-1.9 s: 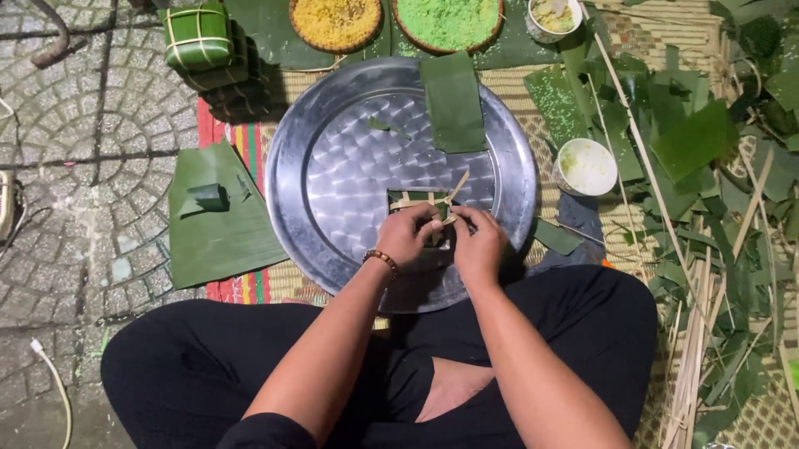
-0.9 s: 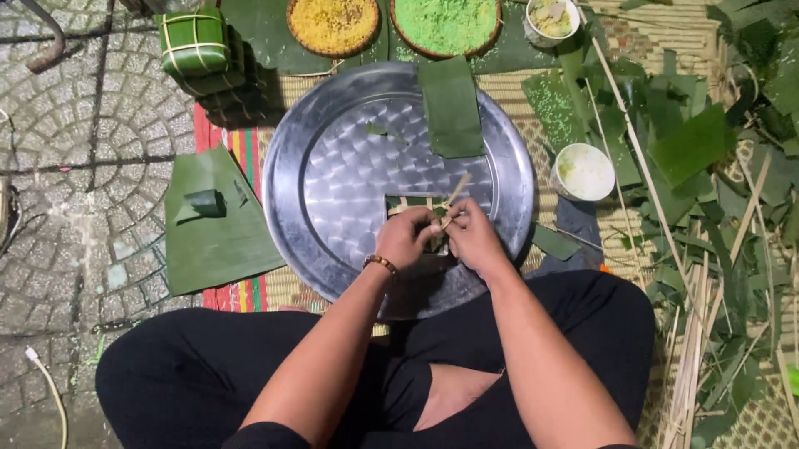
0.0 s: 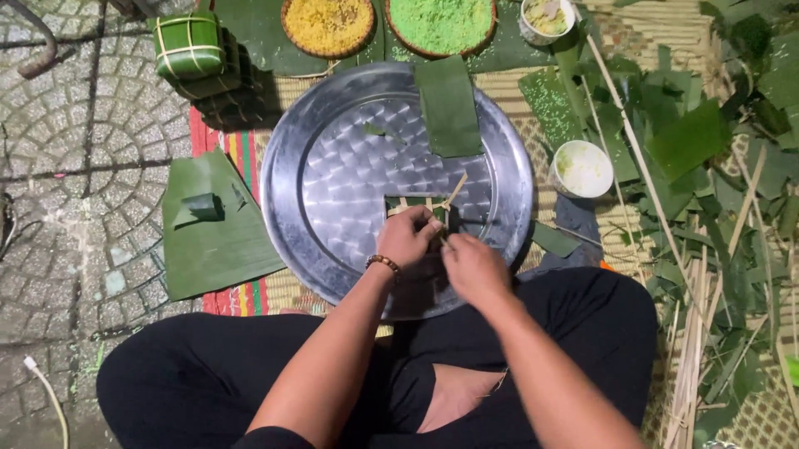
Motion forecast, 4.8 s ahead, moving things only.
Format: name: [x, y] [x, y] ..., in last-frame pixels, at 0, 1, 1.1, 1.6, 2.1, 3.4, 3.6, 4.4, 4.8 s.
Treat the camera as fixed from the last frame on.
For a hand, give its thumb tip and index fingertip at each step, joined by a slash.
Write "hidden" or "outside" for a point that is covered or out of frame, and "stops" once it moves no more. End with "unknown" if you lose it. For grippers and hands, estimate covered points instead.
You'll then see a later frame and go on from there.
left hand: [437, 227]/[432, 226] [435, 228]/[432, 228] [435, 229]/[433, 229] [433, 230]/[432, 228] [436, 236]/[428, 235] [437, 234]/[431, 233] [436, 234]/[431, 233] [428, 234]/[418, 234] [426, 238]/[418, 239]
right hand: [448, 250]/[453, 257] [441, 245]/[453, 254] [441, 245]/[453, 255] [462, 245]/[465, 259] [451, 262]/[460, 242] [440, 256]/[443, 252] [451, 250]/[444, 248] [462, 231]/[460, 238] [460, 231]/[457, 238]

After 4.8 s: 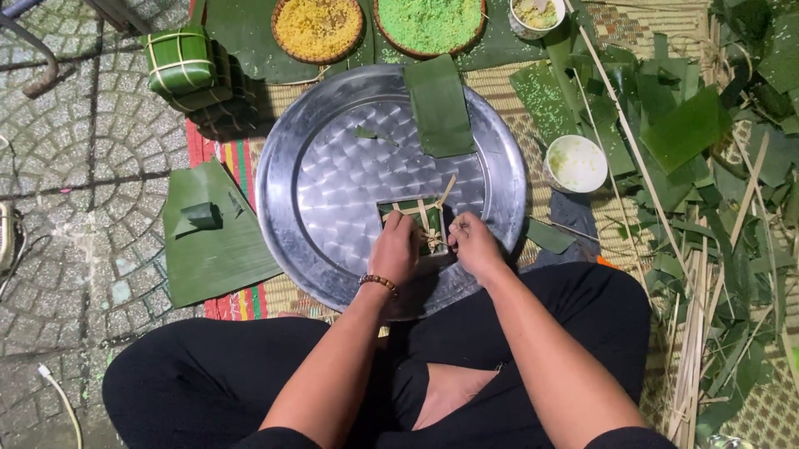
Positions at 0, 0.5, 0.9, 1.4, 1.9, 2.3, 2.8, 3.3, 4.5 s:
square leaf-wrapped cake with bamboo ties and metal mold: [412, 228] [412, 227] [411, 231] [408, 234] [404, 223] [395, 214] [385, 216] [375, 244] [383, 250]
left hand: [419, 233]/[412, 234] [426, 234]/[420, 226] [433, 238]/[421, 228] [435, 233]/[423, 229] [373, 210]/[364, 186] [385, 222]/[363, 219] [384, 214]/[369, 212] [349, 227]/[359, 224] [385, 203]/[384, 202]
right hand: [454, 225]/[451, 231] [451, 228]/[453, 229] [441, 250]/[443, 245] [430, 259]/[434, 259] [431, 259]/[436, 243] [415, 221]/[423, 217] [404, 230]/[411, 225] [400, 231]/[395, 214] [395, 210]/[404, 208]

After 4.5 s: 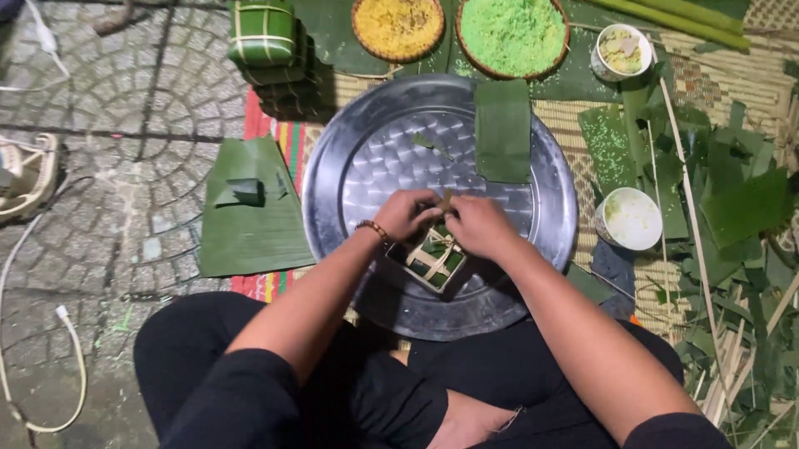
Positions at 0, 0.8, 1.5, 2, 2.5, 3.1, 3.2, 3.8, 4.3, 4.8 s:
left hand: [440, 211]/[439, 210] [438, 208]/[435, 204] [435, 202]/[436, 208] [432, 213]/[427, 207] [432, 217]/[425, 213] [427, 216]/[427, 210] [427, 221]/[427, 215] [434, 224]/[429, 220] [433, 221]/[426, 216] [423, 208]/[416, 207]
right hand: [450, 219]/[457, 219] [451, 217]/[458, 221] [444, 221]/[454, 223] [447, 213]/[443, 207] [440, 211]/[443, 208] [438, 212]/[442, 209] [438, 213]/[440, 210] [438, 216]/[443, 219] [437, 211]/[447, 214] [438, 206]/[445, 203]

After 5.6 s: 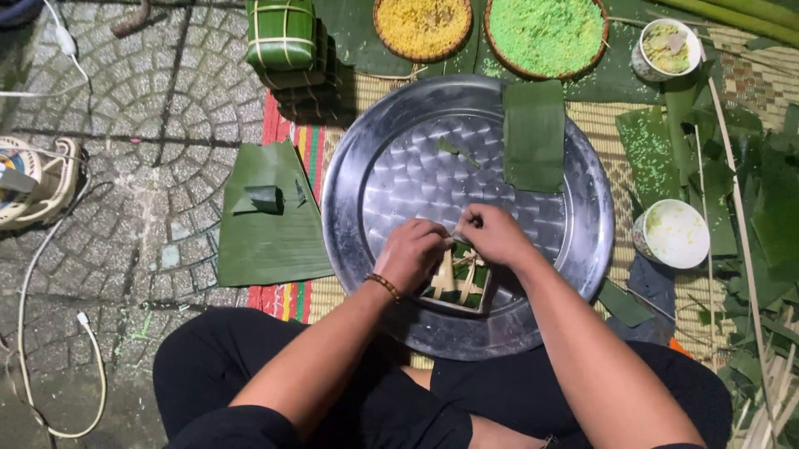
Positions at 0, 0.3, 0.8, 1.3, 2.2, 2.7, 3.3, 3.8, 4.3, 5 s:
square leaf-wrapped cake with bamboo ties and metal mold: [457, 274] [456, 275] [459, 283] [451, 278] [448, 257] stops
left hand: [445, 245]/[440, 250] [446, 249]/[439, 243] [446, 259]/[434, 240] [440, 284]/[431, 265] [457, 266]/[452, 260] [453, 266]/[444, 260] [454, 262]/[446, 258] [453, 256]/[448, 244] [456, 246]/[448, 240] [450, 238]/[441, 231]
right hand: [461, 231]/[464, 231] [463, 231]/[464, 229] [453, 256]/[451, 251] [479, 266]/[480, 262] [479, 246]/[479, 254] [477, 254]/[484, 263] [475, 249]/[485, 260] [468, 240]/[482, 248] [483, 246]/[482, 254] [472, 250]/[481, 251]

